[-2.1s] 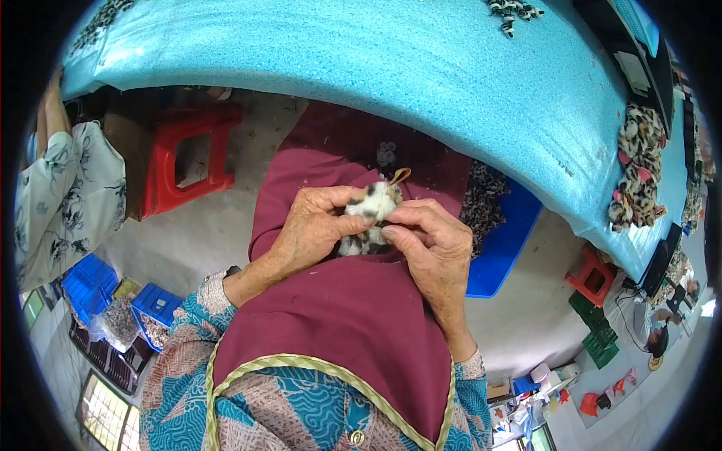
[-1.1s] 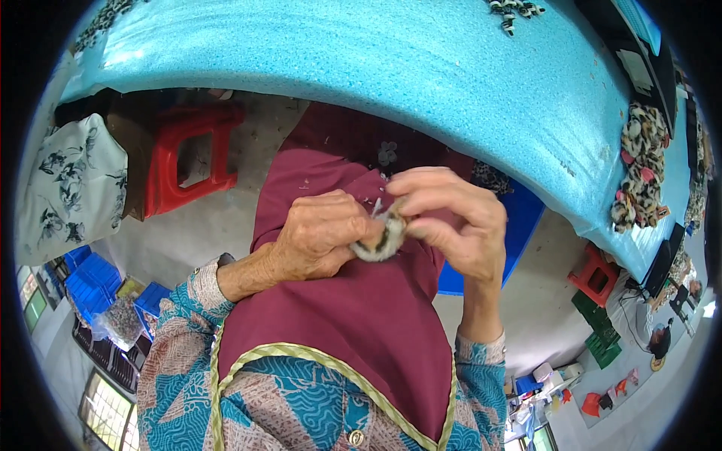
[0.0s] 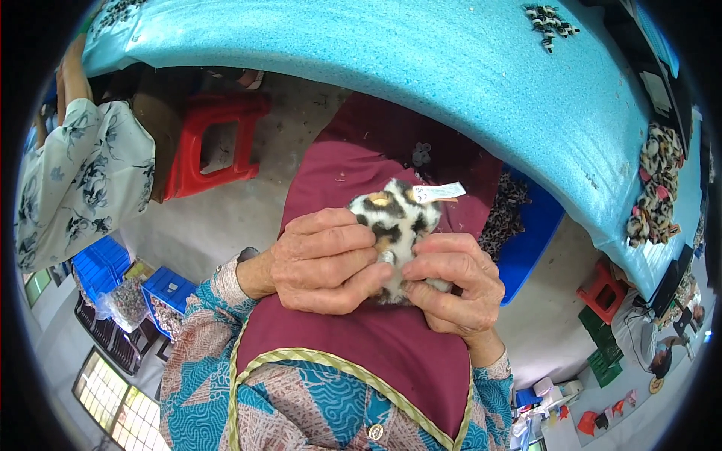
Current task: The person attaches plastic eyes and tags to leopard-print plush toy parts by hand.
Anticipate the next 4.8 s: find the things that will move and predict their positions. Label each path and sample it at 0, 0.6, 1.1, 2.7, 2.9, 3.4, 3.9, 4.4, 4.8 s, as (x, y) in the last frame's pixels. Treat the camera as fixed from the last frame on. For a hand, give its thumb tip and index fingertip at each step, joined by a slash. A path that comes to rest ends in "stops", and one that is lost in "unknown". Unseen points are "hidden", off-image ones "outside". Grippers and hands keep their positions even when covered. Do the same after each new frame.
leopard-print plush toy part: (394, 235) (409, 238) (397, 234) (406, 237) (409, 235) (403, 276) (427, 284) (405, 259) (421, 272)
left hand: (367, 274)/(372, 270) (380, 265)/(378, 254) (366, 266)/(367, 258) (380, 260)/(389, 255) (380, 255)/(393, 249) (373, 270)/(395, 272) (393, 287)/(405, 295) (376, 248)/(400, 240) (380, 265)/(392, 259)
right hand: (407, 287)/(414, 290) (411, 286)/(416, 286) (407, 285)/(411, 279) (415, 263)/(416, 252) (416, 258)/(419, 239) (412, 273)/(416, 263) (420, 289)/(427, 257) (423, 257)/(425, 234) (411, 274)/(426, 246)

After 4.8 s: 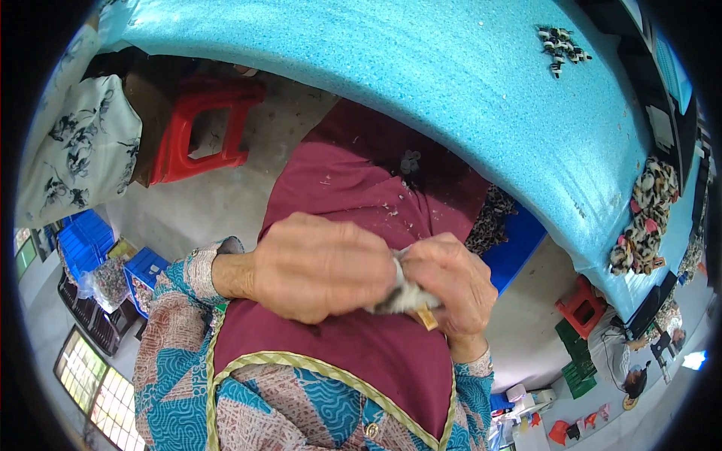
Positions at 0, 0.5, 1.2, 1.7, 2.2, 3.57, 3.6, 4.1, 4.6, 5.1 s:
leopard-print plush toy part: (404, 289) (431, 281) (401, 231) (398, 233) (391, 211) (380, 214) (380, 215) (380, 216) (379, 222) (384, 245)
black plastic nose with white stem: hidden hidden hidden hidden hidden (403, 214) (403, 214) (406, 226) (414, 232) (415, 213)
left hand: (363, 279)/(376, 275) (386, 287)/(390, 287) (379, 266)/(382, 276) (377, 278)/(377, 284) (398, 201)/(400, 189) (388, 186)/(393, 197) (388, 187)/(394, 199) (390, 184)/(400, 198) (390, 191)/(401, 204) (385, 243)/(401, 232)
right hand: (393, 287)/(411, 263) (422, 278)/(432, 268) (407, 267)/(420, 259) (402, 278)/(417, 272) (402, 212)/(412, 198) (404, 218)/(410, 207) (405, 220)/(411, 209) (405, 234)/(420, 229) (410, 239)/(419, 226) (410, 217)/(416, 208)

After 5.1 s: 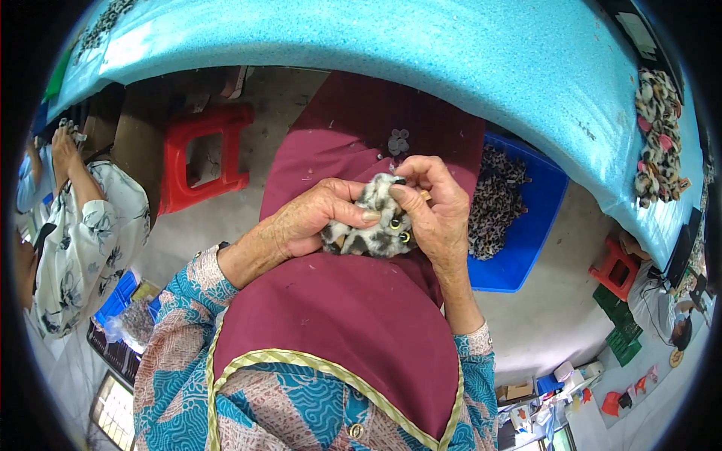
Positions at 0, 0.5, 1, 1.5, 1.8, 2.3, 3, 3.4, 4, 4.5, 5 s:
leopard-print plush toy part: (375, 222) (372, 225) (372, 223) (371, 224) (370, 223) (374, 217) (370, 204) (364, 202) (366, 204) (372, 226) (369, 234)
black plastic nose with white stem: (399, 180) (390, 177) (386, 174) (386, 170) (386, 169) (421, 159) (399, 212) (382, 216) (378, 215) hidden hidden
left hand: (374, 219)/(391, 206) (358, 248)/(387, 217) (364, 245)/(386, 217) (359, 207)/(386, 203) (362, 204)/(386, 203) (361, 200)/(386, 197) (356, 184)/(380, 184) (359, 186)/(376, 181) (365, 205)/(373, 193) (360, 241)/(377, 218) (351, 232)/(371, 214)
right hand: (396, 186)/(399, 174) (383, 184)/(392, 167) (381, 180)/(387, 162) (380, 176)/(386, 159) (381, 175)/(387, 158) (413, 169)/(422, 154) (398, 223)/(400, 199) (388, 223)/(394, 204) (383, 217)/(393, 208) (377, 227)/(387, 202) (367, 253)/(385, 230)

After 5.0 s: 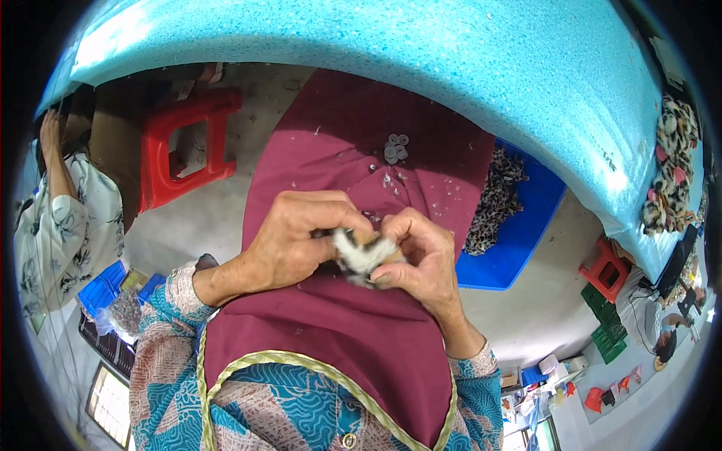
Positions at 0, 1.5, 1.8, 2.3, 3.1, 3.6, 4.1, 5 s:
leopard-print plush toy part: (364, 255) (343, 271) (343, 276) (343, 255) (358, 199) (355, 194) (346, 196) (382, 198)
small translucent plastic washer: hidden (336, 227) (336, 248) hidden hidden hidden hidden hidden
left hand: (344, 251)/(367, 235) (319, 269)/(326, 274) (314, 270)/(323, 274) (315, 255)/(321, 259) (339, 193)/(357, 174) (340, 190)/(353, 171) (337, 191)/(346, 173) (365, 196)/(394, 177)
right hand: (362, 275)/(381, 248) (339, 228)/(336, 219) (344, 251)/(335, 237) (347, 244)/(336, 233) (367, 182)/(363, 184) (359, 199)/(357, 182) (355, 192)/(352, 185) (395, 158)/(391, 150)

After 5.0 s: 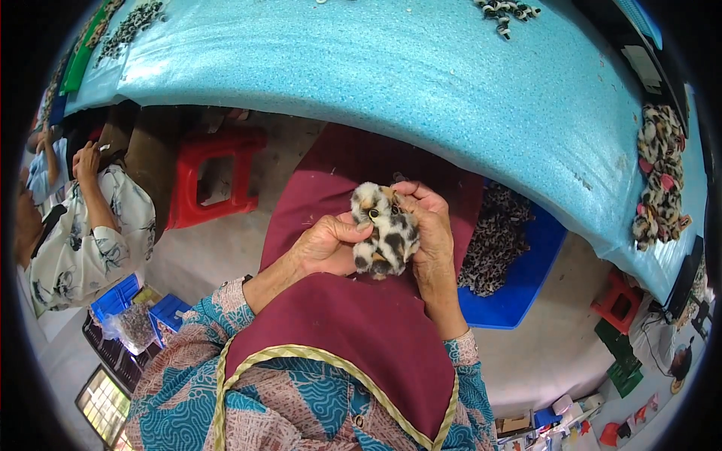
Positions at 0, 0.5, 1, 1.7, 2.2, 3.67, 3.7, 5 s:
leopard-print plush toy part: (384, 229) (386, 230) (376, 228) (370, 213) (408, 286) (447, 230) (425, 238) (375, 242)
left hand: (368, 225)/(393, 211) (364, 217)/(390, 203) (369, 200)/(391, 201) (367, 195)/(373, 190) (418, 282)/(443, 256) (435, 244)/(441, 198) (423, 235)/(426, 200) (360, 222)/(360, 237)
right hand: (395, 195)/(392, 188) (400, 198)/(396, 194) (395, 229)/(400, 212) (392, 200)/(398, 203) (435, 285)/(437, 274) (476, 235)/(469, 196) (454, 237)/(446, 206) (366, 249)/(375, 227)

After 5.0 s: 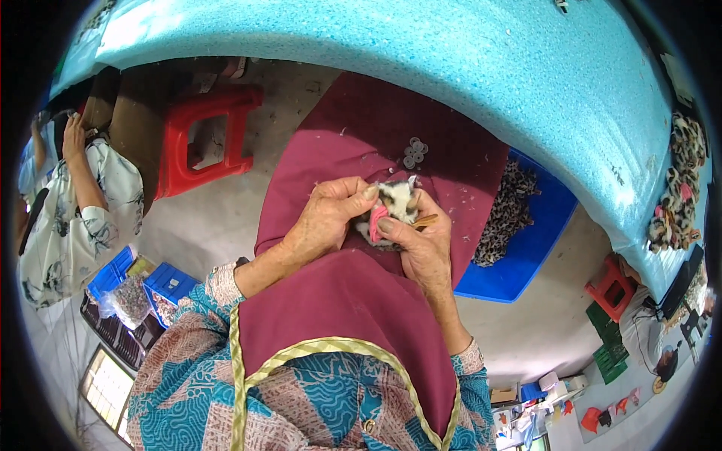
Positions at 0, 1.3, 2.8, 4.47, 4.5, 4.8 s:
left hand: (374, 190)/(374, 207) (383, 228)/(399, 174) (378, 190)/(393, 197) (392, 175)/(399, 189) (392, 175)/(400, 188) (383, 170)/(396, 179)
right hand: (381, 221)/(391, 196) (399, 201)/(393, 191) (418, 195)/(412, 198) (577, 61)/(580, 52) (574, 49)/(580, 42) (526, 14)/(552, 28)

